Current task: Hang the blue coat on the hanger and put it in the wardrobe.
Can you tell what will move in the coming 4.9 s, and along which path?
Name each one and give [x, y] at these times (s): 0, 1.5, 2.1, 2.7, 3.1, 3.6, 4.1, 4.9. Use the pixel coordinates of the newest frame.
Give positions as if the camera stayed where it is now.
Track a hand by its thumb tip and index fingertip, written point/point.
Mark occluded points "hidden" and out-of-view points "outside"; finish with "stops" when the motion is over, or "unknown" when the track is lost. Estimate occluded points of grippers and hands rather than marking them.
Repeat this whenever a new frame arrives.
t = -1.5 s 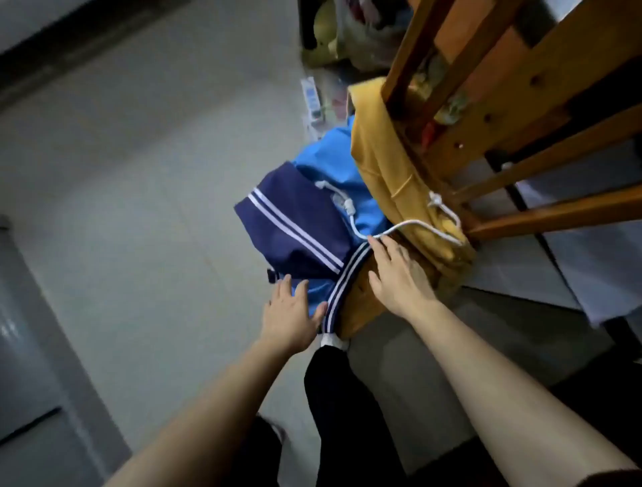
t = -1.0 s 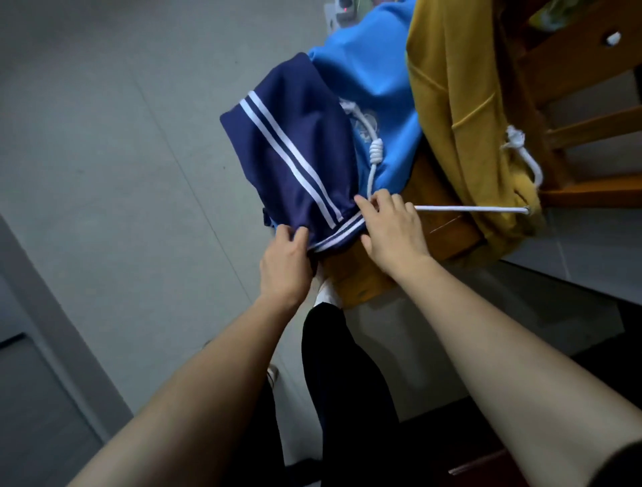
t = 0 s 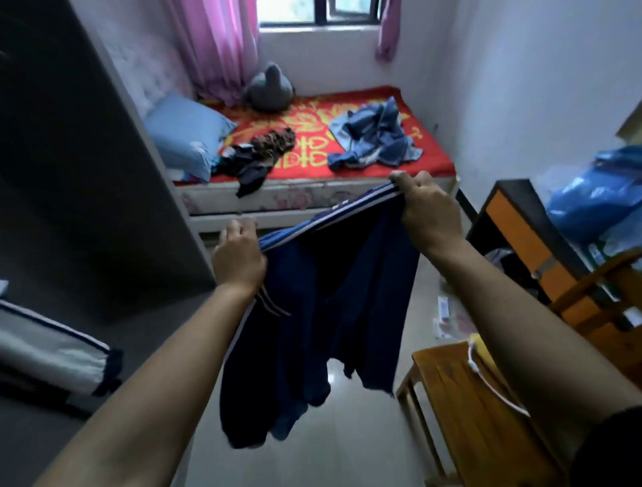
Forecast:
blue coat with navy striped sleeves: [316, 301] [148, 195] [29, 183] outside outside outside [54, 194] [99, 202]
blue wire hanger: hidden outside outside outside outside outside [68, 119] [125, 129]
left hand: [250, 252]/[250, 229] [55, 142]/[42, 147] outside outside outside outside outside [38, 136]/[32, 121]
right hand: [414, 197]/[396, 173] [144, 103]/[140, 101] [22, 103]/[41, 113] outside outside outside [39, 83]/[39, 77] [94, 101]/[106, 113]

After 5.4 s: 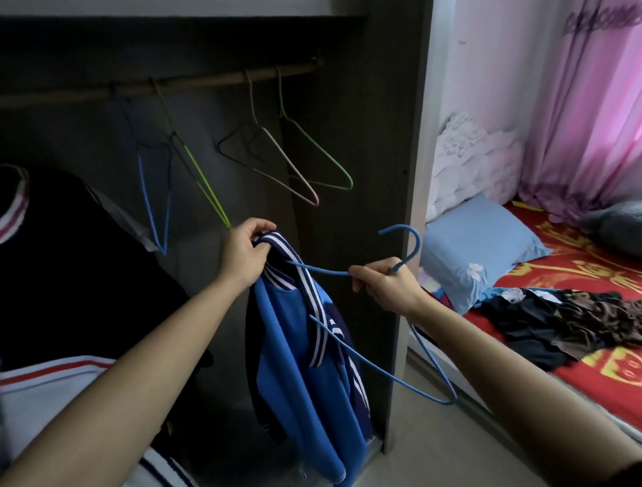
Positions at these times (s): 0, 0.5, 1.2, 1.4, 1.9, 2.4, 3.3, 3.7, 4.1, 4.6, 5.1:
blue coat with navy striped sleeves: [306, 362] [297, 367] [285, 364] [296, 362] [278, 372] [264, 374] [290, 359] [304, 367] [327, 350] [323, 353] [312, 346]
blue wire hanger: [371, 311] [371, 311] [342, 329] [345, 313] [340, 286] [326, 278] [295, 253] [273, 296] [304, 294] [306, 276] [285, 265]
left hand: [268, 244]/[276, 229] [288, 248]/[301, 239] [272, 249]/[284, 251] [275, 235]/[280, 257] [268, 224]/[261, 264] [324, 232]/[287, 258] [277, 214]/[245, 251] [265, 264]/[224, 283] [295, 274]/[260, 296] [291, 248]/[284, 266] [264, 235]/[263, 253]
right hand: [350, 265]/[353, 288] [340, 266]/[344, 288] [310, 287]/[315, 307] [332, 264]/[319, 283] [359, 256]/[351, 275] [356, 261]/[349, 261] [350, 310]/[349, 315] [372, 261]/[377, 275] [356, 221]/[363, 234] [369, 243]/[363, 235] [338, 272]/[339, 226]

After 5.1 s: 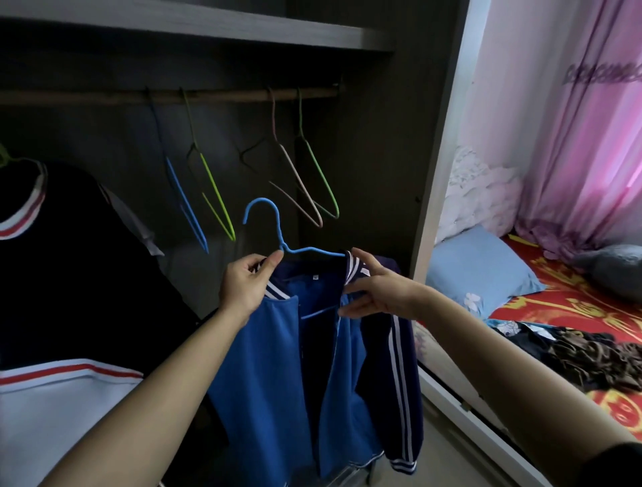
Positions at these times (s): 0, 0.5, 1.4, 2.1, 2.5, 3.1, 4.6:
blue coat with navy striped sleeves: [316, 367] [312, 358] [385, 350] [319, 319] [262, 292] [259, 256] [238, 268]
blue wire hanger: [293, 281] [296, 274] [369, 229] [295, 206] [260, 189] [227, 157] [220, 175]
lime green wire hanger: [211, 191] [211, 191] [211, 191] [211, 191] [188, 208] [183, 195] [199, 198]
blue wire hanger: [184, 201] [184, 201] [184, 201] [184, 201] [163, 201] [148, 208] [149, 194]
left hand: [277, 250]/[273, 268] [284, 241]/[281, 254] [335, 223]/[345, 209] [268, 178]/[270, 172] [218, 170]/[219, 169] [176, 144]/[167, 91] [220, 185]/[210, 155]
right hand: [347, 292]/[351, 247] [353, 258]/[360, 258] [446, 206]/[464, 212] [334, 194]/[335, 203] [296, 175]/[298, 193] [252, 147]/[258, 159] [265, 192]/[263, 198]

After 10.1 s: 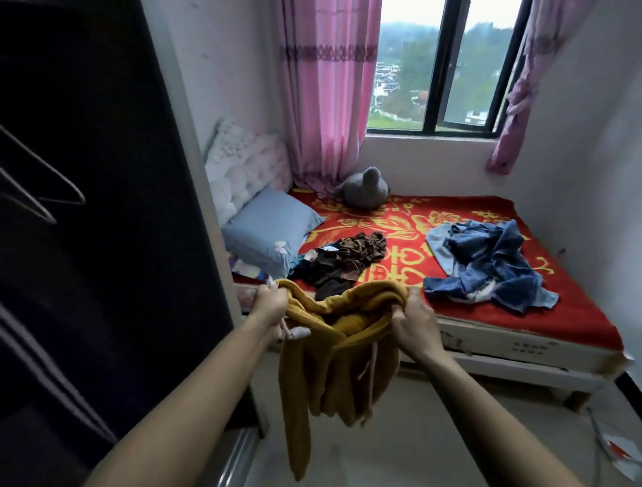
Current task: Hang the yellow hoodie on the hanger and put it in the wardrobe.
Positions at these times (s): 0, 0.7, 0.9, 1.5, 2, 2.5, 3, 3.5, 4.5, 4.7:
yellow hoodie: [336, 351] [211, 308] [178, 313] [86, 322] [71, 332] [158, 337] [222, 341] [226, 364] [216, 316] [225, 320]
pink wire hanger: [20, 193] [20, 193] [20, 193] [4, 167] [23, 145] [121, 218] [206, 247] [258, 264] [245, 293] [243, 283]
left hand: [284, 290]/[285, 284] [57, 263]/[62, 271] [4, 260]/[34, 265] outside outside [82, 246]/[91, 246] [153, 259]/[160, 265] [159, 279]/[170, 292] [156, 238]/[154, 253] [170, 234]/[165, 237]
right hand: [397, 304]/[399, 298] [223, 214]/[230, 217] [164, 214]/[174, 219] [45, 168]/[59, 163] [74, 155]/[76, 159] [190, 226]/[193, 243] [227, 227]/[221, 231] [277, 259]/[270, 261] [241, 252]/[235, 272] [227, 238]/[229, 264]

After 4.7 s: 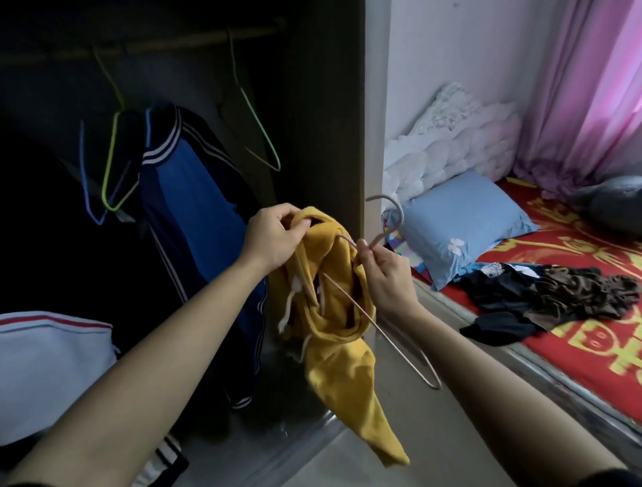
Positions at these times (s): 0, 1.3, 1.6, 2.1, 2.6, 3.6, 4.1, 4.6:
yellow hoodie: [333, 321] [311, 302] [309, 302] [301, 315] [314, 314] [326, 321] [335, 312] [340, 319]
pink wire hanger: [366, 291] [349, 251] [340, 238] [290, 242] [284, 244] [323, 260] [303, 260] [312, 274]
left hand: [310, 217]/[307, 218] [343, 192]/[324, 214] [337, 193]/[315, 200] [295, 205]/[281, 206] [284, 209]/[273, 215] [339, 238]/[316, 230] [316, 224]/[308, 258] [326, 248]/[310, 265]
right hand: [362, 240]/[357, 266] [388, 271]/[440, 242] [377, 276]/[416, 297] [405, 268]/[401, 282] [421, 253]/[415, 260] [431, 240]/[428, 251] [455, 229]/[457, 241] [455, 231]/[454, 240]

